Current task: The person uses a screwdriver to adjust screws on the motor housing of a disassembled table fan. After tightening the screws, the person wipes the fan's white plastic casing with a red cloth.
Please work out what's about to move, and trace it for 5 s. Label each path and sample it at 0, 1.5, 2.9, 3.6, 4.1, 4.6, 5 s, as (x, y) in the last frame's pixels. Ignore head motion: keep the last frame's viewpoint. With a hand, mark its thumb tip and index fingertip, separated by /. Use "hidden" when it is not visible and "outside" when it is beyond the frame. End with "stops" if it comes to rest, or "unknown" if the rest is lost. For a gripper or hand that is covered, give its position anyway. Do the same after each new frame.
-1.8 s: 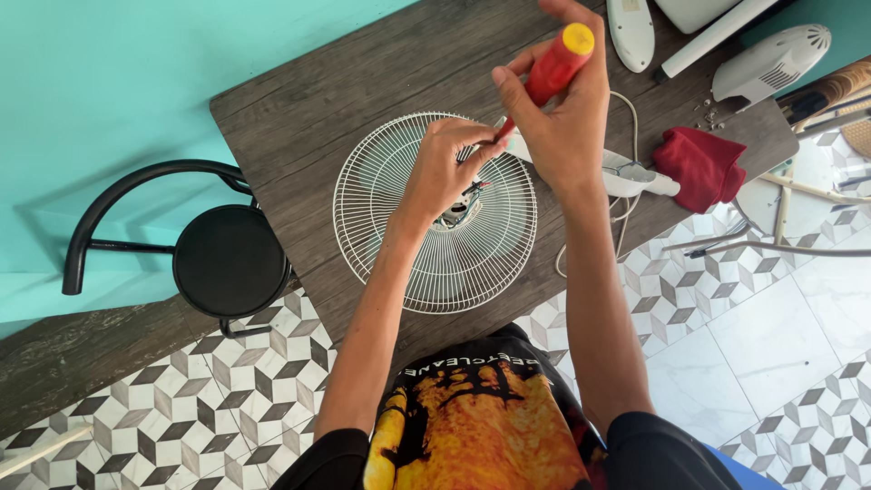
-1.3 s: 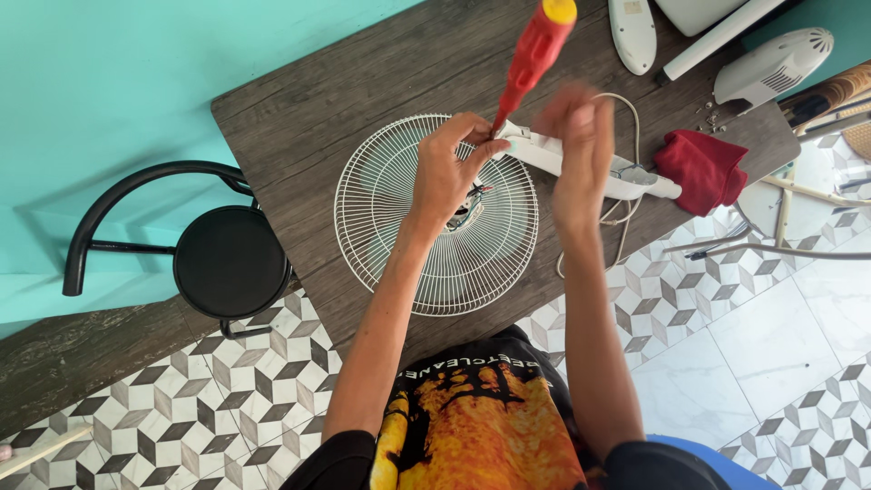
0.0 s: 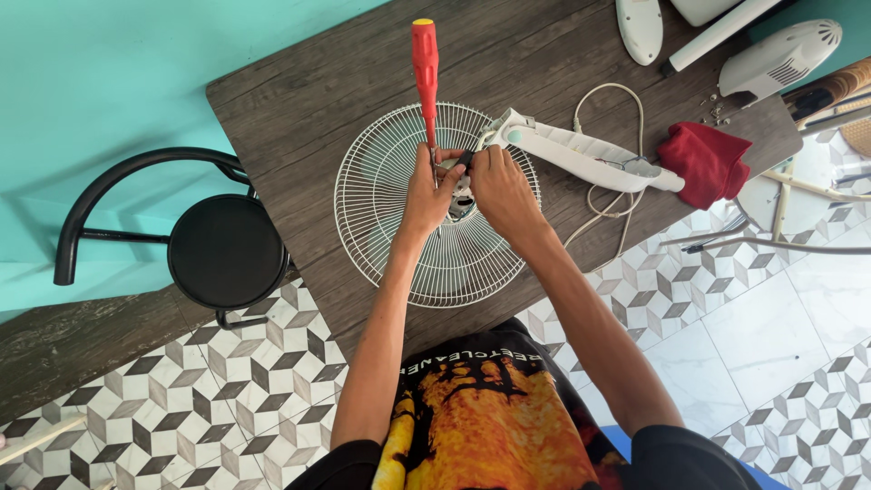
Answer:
red screwdriver with yellow cap: (427, 98) (430, 101) (425, 127) (406, 168) (419, 167) (390, 162) (387, 149)
small black capacitor: (465, 159) (470, 165) (482, 178) (461, 208) (459, 209) (435, 203) (428, 191)
left hand: (463, 165)/(446, 158) (462, 163)/(446, 163) (475, 182)/(453, 182) (465, 218)/(439, 216) (467, 219)/(448, 208) (439, 211)/(416, 215) (430, 193)/(417, 203)
right hand: (472, 174)/(482, 169) (466, 177)/(475, 148) (489, 186)/(492, 165) (473, 219)/(472, 204) (470, 216)/(473, 209) (451, 209)/(460, 200) (458, 205)/(473, 184)

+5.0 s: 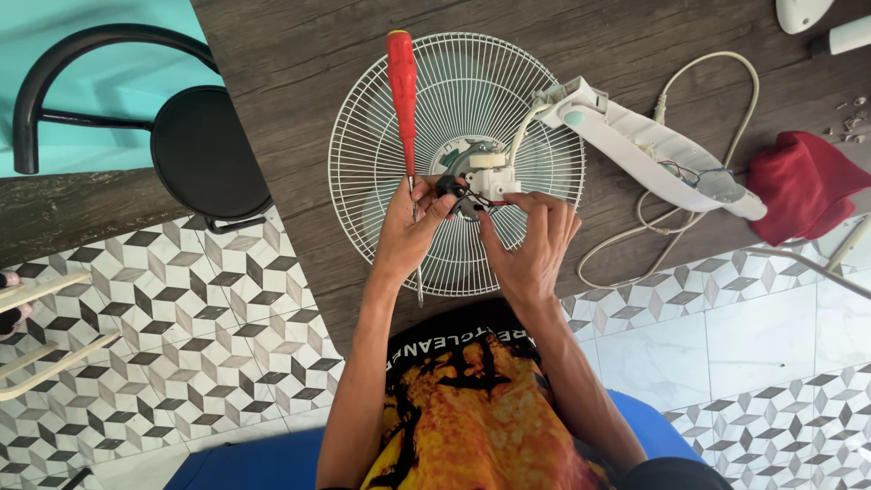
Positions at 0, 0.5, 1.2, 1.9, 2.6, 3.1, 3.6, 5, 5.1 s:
red screwdriver with yellow cap: (406, 120) (420, 109) (406, 115) (400, 113) (410, 123) (389, 139) (403, 133) (652, 273) (649, 290)
small black capacitor: (448, 188) (465, 176) (469, 171) (464, 169) (466, 179) (461, 186) (459, 185) (471, 189) (473, 192)
left hand: (450, 195)/(432, 197) (467, 183)/(455, 176) (473, 177)/(449, 172) (464, 171)/(449, 172) (462, 185)/(455, 175) (459, 192)/(451, 180) (460, 193)/(453, 175) (482, 214)/(472, 172) (483, 215)/(473, 172)
right hand: (481, 215)/(508, 197) (485, 217)/(501, 208) (474, 222)/(490, 216) (475, 207)/(479, 182) (482, 205)/(491, 189) (482, 218)/(504, 185) (461, 144)/(476, 107) (654, 273)/(693, 246) (644, 296)/(685, 269)

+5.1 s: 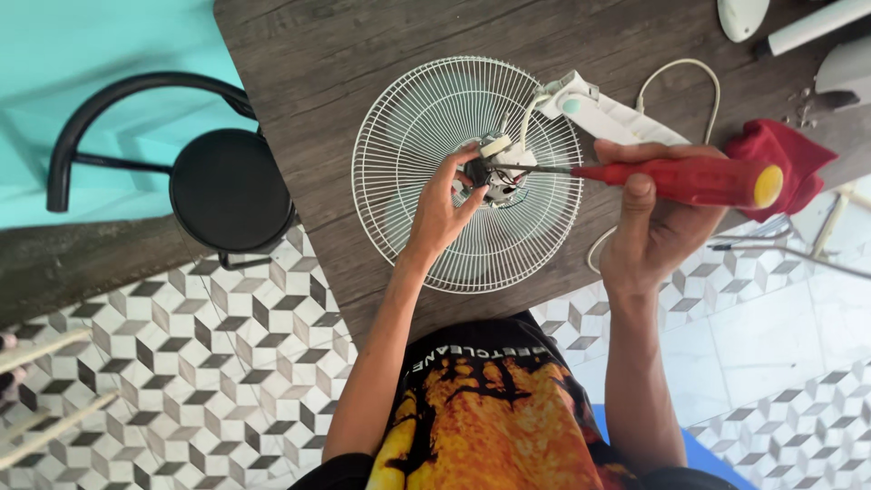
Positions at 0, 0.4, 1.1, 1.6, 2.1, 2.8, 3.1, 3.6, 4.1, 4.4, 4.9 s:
red screwdriver with yellow cap: (642, 177) (626, 227) (609, 237) (599, 226) (600, 225) (597, 228) (603, 227) (602, 230) (590, 216) (585, 161) (583, 90)
right hand: (639, 177)/(668, 157) (613, 222)/(650, 210) (593, 232)/(635, 226) (583, 226)/(623, 214) (579, 223)/(619, 208) (575, 223)/(618, 209) (579, 224)/(622, 213) (576, 228)/(624, 214) (565, 197)/(615, 198) (565, 153)/(576, 136) (562, 61)/(635, 21)

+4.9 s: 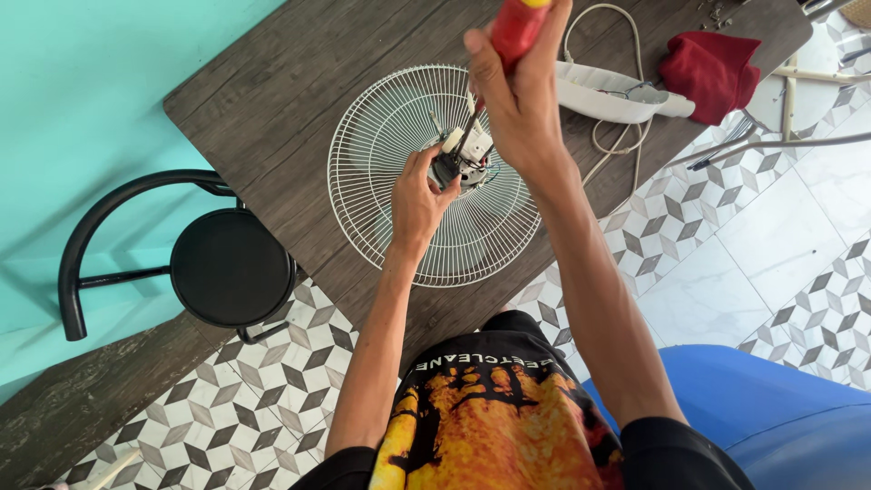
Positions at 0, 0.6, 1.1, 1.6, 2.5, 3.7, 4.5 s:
red screwdriver with yellow cap: (501, 54) (491, 55) (490, 72) (495, 86) (507, 107) (484, 94) (484, 79)
right hand: (473, 35)/outside (492, 31)/outside (476, 43)/(495, 11) (493, 43)/outside (474, 67)/(531, 42) (468, 69)/(505, 32) (463, 52)/(482, 19)

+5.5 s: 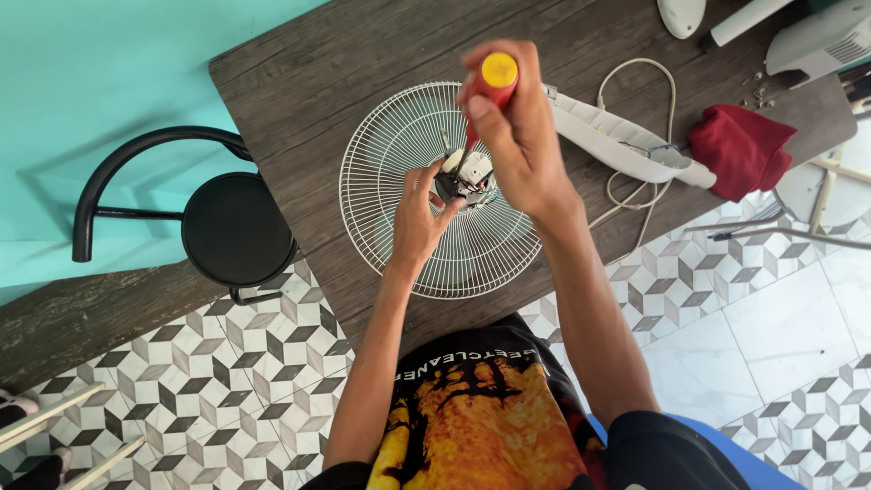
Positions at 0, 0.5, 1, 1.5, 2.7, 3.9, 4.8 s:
red screwdriver with yellow cap: (482, 106) (506, 119) (499, 120) (489, 120) (492, 134) (669, 120) (524, 174)
small black capacitor: (446, 186) hidden hidden hidden hidden (449, 207) (443, 202)
left hand: (466, 204)/(444, 162) (497, 142)/(487, 112) (500, 143)/(486, 113) (492, 139)/(478, 116) (492, 157)/(482, 123) (462, 220)/(438, 190) (456, 206)/(436, 177)
right hand: (472, 102)/(474, 64) (466, 99)/(534, 73) (465, 107)/(507, 75) (454, 121)/(484, 76) (461, 126)/(524, 93) (666, 102)/(725, 88) (501, 185)/(498, 156)

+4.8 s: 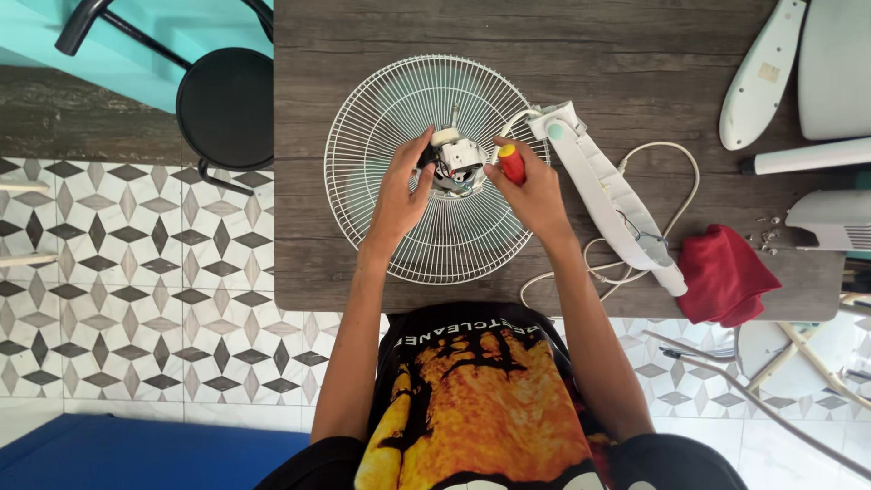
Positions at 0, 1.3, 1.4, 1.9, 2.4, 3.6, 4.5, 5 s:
red screwdriver with yellow cap: (514, 169) (507, 173) (506, 174) (573, 212) (682, 212) (678, 226) (534, 232) (351, 185)
small metal screw: hidden hidden hidden hidden hidden (737, 230) (569, 250) (420, 205)
left hand: (437, 165)/(433, 128) (438, 159)/(429, 136) (437, 159)/(425, 136) (554, 239)/(539, 205) (681, 219)/(679, 213) (695, 230)/(683, 236) (555, 248)/(549, 254) (391, 178)/(388, 180)
right hand: (487, 168)/(499, 139) (472, 171)/(483, 155) (474, 169)/(485, 154) (575, 185)/(565, 196) (729, 220)/(709, 211) (733, 222)/(734, 221) (566, 255)/(581, 251) (419, 213)/(427, 203)

